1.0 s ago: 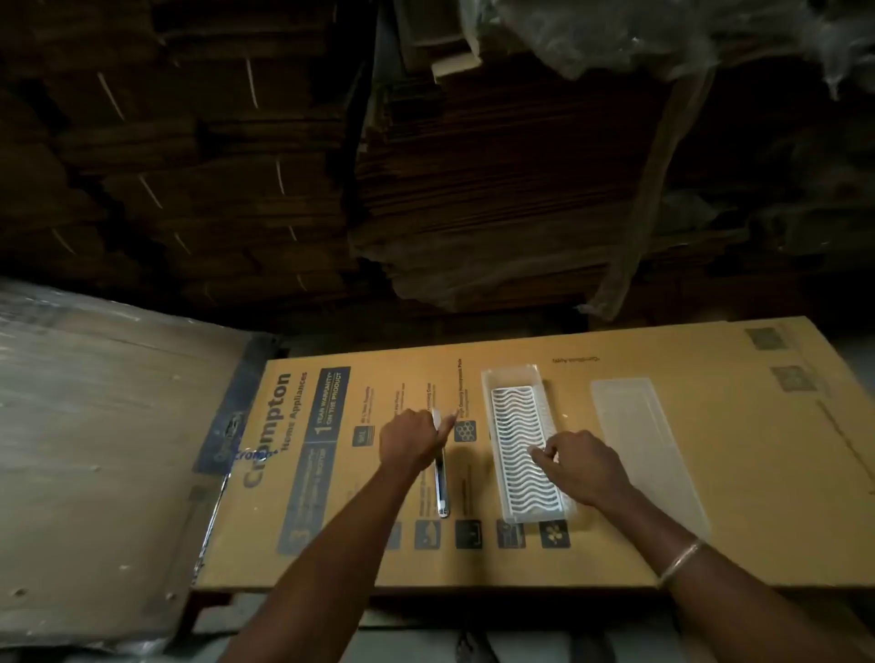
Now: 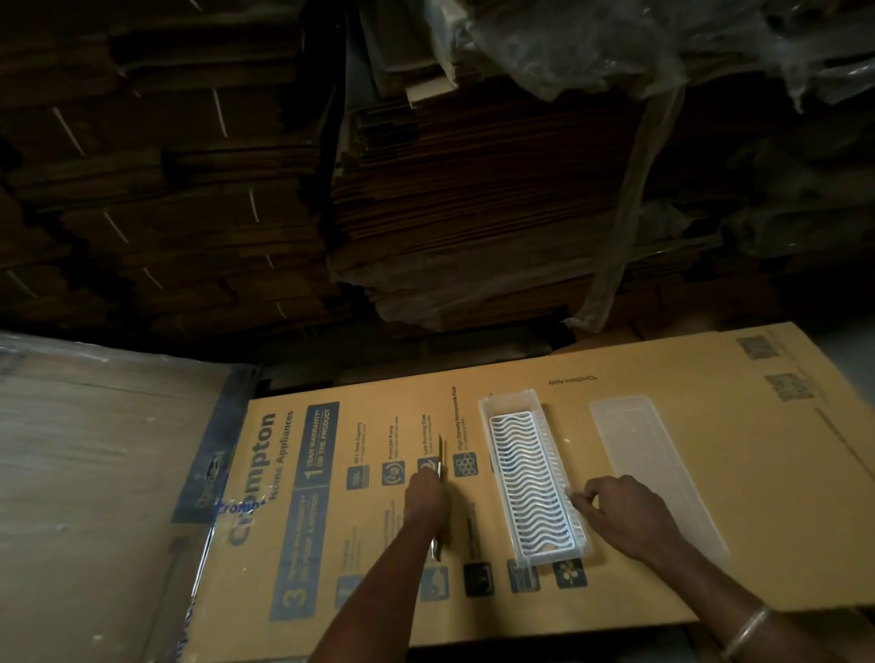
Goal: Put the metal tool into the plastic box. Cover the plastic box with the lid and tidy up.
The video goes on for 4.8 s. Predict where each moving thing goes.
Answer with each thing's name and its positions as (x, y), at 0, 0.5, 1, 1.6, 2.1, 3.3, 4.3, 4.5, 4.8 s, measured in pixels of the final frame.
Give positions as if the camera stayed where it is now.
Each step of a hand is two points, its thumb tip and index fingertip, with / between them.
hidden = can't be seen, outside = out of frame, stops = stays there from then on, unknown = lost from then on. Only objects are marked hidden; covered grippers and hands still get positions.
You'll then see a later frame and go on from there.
metal utility knife: (439, 498) (461, 446) (469, 426) (476, 424) (526, 452) (535, 492) hidden hidden hidden
translucent plastic lid: (656, 476) (656, 476) (656, 476) (656, 476) (656, 476) (651, 472) (536, 479) (534, 483) (531, 487)
left hand: (437, 485)/(432, 481) (469, 440)/(455, 433) (467, 422)/(466, 397) (494, 442)/(473, 390) (525, 455)/(507, 434) (524, 467)/(520, 456) (487, 457)/(485, 472) (505, 463)/(494, 464) (504, 483)/(484, 459)
right hand: (569, 488)/(585, 504) (558, 469)/(569, 484) (548, 449)/(558, 467) (550, 445)/(563, 466) (593, 462)/(604, 484) (627, 513)/(676, 470) (510, 519)/(545, 449) (505, 526)/(542, 455) (499, 531)/(538, 460)

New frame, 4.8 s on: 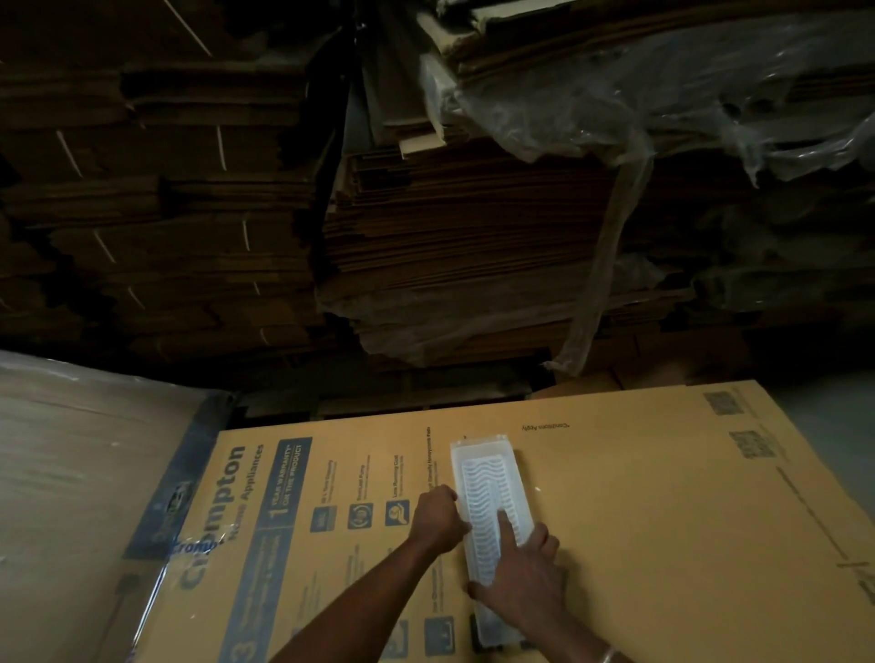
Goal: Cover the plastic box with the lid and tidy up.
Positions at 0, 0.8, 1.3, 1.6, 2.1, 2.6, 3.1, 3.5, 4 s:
translucent plastic lid: (496, 536) (502, 538) (502, 539) (503, 540) (502, 539) (503, 530) (500, 524) stops
left hand: (470, 530)/(452, 504) (461, 528)/(455, 520) (474, 617)/(482, 590) (482, 618)/(488, 586) (459, 469)/(456, 483) (454, 457)/(450, 460) (452, 449)/(447, 469) (446, 450)/(454, 448) (450, 446)/(448, 456)
right hand: (461, 582)/(504, 508) (522, 597)/(548, 593) (529, 596)/(546, 590) (533, 594)/(549, 589) (521, 597)/(554, 597) (526, 599)/(553, 593) (520, 581)/(547, 575) (523, 578)/(546, 577) (519, 570)/(551, 581)

